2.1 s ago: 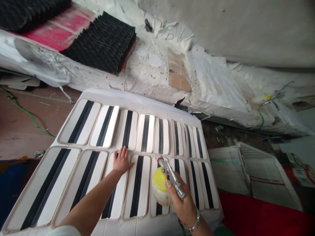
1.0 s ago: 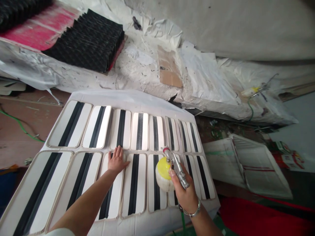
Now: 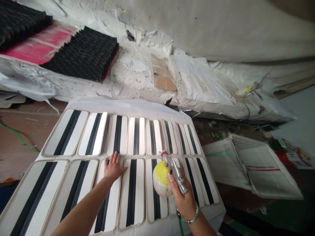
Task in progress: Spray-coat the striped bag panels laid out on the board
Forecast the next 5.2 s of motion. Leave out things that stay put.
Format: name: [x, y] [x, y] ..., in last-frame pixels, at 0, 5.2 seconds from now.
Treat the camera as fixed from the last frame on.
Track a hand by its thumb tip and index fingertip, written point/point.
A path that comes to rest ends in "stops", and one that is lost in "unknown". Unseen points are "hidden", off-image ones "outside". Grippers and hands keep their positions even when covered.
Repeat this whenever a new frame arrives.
spray gun with yellow-lidded cup: [167, 174] [137, 201]
left hand: [125, 167]/[119, 154] [108, 148]/[114, 144]
right hand: [170, 177]/[168, 170] [143, 210]/[143, 194]

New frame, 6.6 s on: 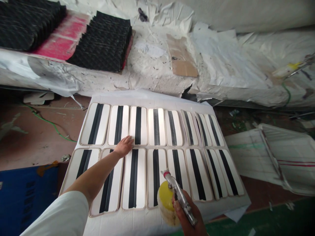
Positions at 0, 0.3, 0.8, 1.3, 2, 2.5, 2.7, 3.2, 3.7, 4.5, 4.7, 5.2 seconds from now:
spray gun with yellow-lidded cup: [172, 197] [172, 191] [170, 172] [166, 158] [158, 148] [159, 142] [157, 141] [155, 139] [151, 141] [145, 143] [144, 146] [139, 149]
left hand: [132, 146]/[133, 140] [133, 150]/[133, 140] [133, 150]/[134, 140] [132, 139]/[131, 129] [132, 140]/[131, 129] [133, 140]/[131, 129] [133, 140]/[131, 129] [133, 139]/[131, 128] [132, 140]/[131, 127] [131, 138]/[130, 125] [130, 138]/[129, 124] [125, 135]/[128, 126]
right hand: [177, 203]/[177, 190] [177, 199]/[176, 187] [174, 178]/[173, 165] [168, 163]/[171, 154] [161, 150]/[161, 145] [162, 141]/[160, 141] [160, 140]/[159, 141] [159, 139]/[157, 139] [154, 142]/[153, 140] [147, 144]/[147, 138] [145, 147]/[147, 140] [140, 151]/[140, 143]

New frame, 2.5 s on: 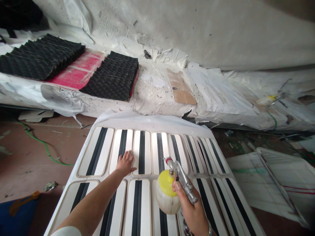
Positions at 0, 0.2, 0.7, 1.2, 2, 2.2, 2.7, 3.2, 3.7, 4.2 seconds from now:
spray gun with yellow-lidded cup: [172, 184] [170, 183] [169, 181] [164, 182] [158, 186] [157, 189] [152, 195] [149, 195] [151, 213] [153, 229]
left hand: [135, 168]/[133, 155] [135, 168]/[133, 155] [135, 168]/[133, 154] [135, 169]/[133, 153] [133, 166]/[132, 150] [132, 166]/[132, 150] [127, 163]/[130, 152] [126, 163]/[128, 150] [125, 163]/[126, 157] [120, 173]/[123, 173]
right hand: [177, 185]/[173, 182] [175, 183]/[171, 181] [174, 183]/[170, 180] [168, 185]/[166, 180] [161, 189]/[159, 178] [159, 193]/[159, 180] [154, 200]/[152, 186] [149, 200]/[149, 187] [152, 218]/[152, 201] [154, 235]/[151, 218]

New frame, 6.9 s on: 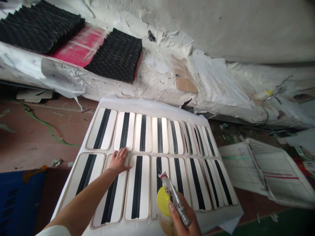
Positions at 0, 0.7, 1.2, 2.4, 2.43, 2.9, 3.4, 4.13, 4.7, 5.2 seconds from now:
spray gun with yellow-lidded cup: [169, 202] [159, 199] [161, 181] [172, 177] [172, 178] [164, 199] [151, 170] [141, 184] [139, 152] [130, 146]
left hand: [129, 166]/[128, 150] [129, 166]/[128, 150] [130, 166]/[128, 150] [128, 165]/[128, 149] [129, 165]/[128, 149] [130, 166]/[129, 149] [120, 150]/[124, 145] [118, 153]/[120, 149] [117, 151]/[121, 144] [117, 147]/[119, 139]
right hand: [172, 202]/[170, 190] [161, 202]/[159, 190] [165, 186]/[163, 175] [175, 180]/[172, 168] [175, 182]/[172, 170] [168, 201]/[166, 189] [153, 172]/[151, 164] [141, 183]/[140, 176] [140, 153]/[142, 146] [131, 147]/[133, 140]

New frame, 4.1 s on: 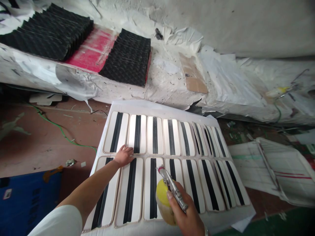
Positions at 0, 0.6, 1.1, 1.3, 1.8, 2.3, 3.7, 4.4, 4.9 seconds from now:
spray gun with yellow-lidded cup: [168, 193] [164, 162] [154, 156] [151, 154] [154, 151] [149, 148] [132, 149] [132, 146] [140, 152]
left hand: [133, 157]/[134, 153] [132, 155]/[134, 148] [131, 151]/[132, 143] [131, 151]/[132, 143] [131, 151]/[132, 142] [131, 151]/[132, 142] [130, 151]/[128, 140] stops
right hand: [169, 193]/[166, 185] [166, 163]/[165, 155] [156, 157]/[155, 149] [153, 155]/[152, 147] [157, 151]/[156, 148] [151, 146]/[150, 143] [134, 148]/[134, 144] [134, 143]/[134, 140] [141, 151]/[141, 145]

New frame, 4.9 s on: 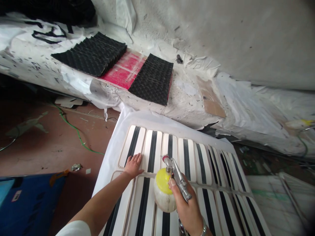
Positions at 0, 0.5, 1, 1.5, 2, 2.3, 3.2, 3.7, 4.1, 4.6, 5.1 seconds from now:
spray gun with yellow-lidded cup: [169, 182] [175, 186] [167, 193] [166, 207] [166, 230] outside outside outside outside [191, 222] [187, 234]
left hand: [142, 170]/[142, 155] [137, 163]/[141, 158] [131, 163]/[138, 158] [132, 166]/[135, 164] [137, 181]/[135, 169] [135, 182]/[135, 168] stops
right hand: [171, 182]/[169, 174] [178, 185]/[176, 181] [170, 194]/[167, 183] [168, 209]/[165, 198] [168, 229]/[164, 220] outside/[164, 232] outside outside outside [195, 225]/[191, 216] [190, 235]/[186, 227]

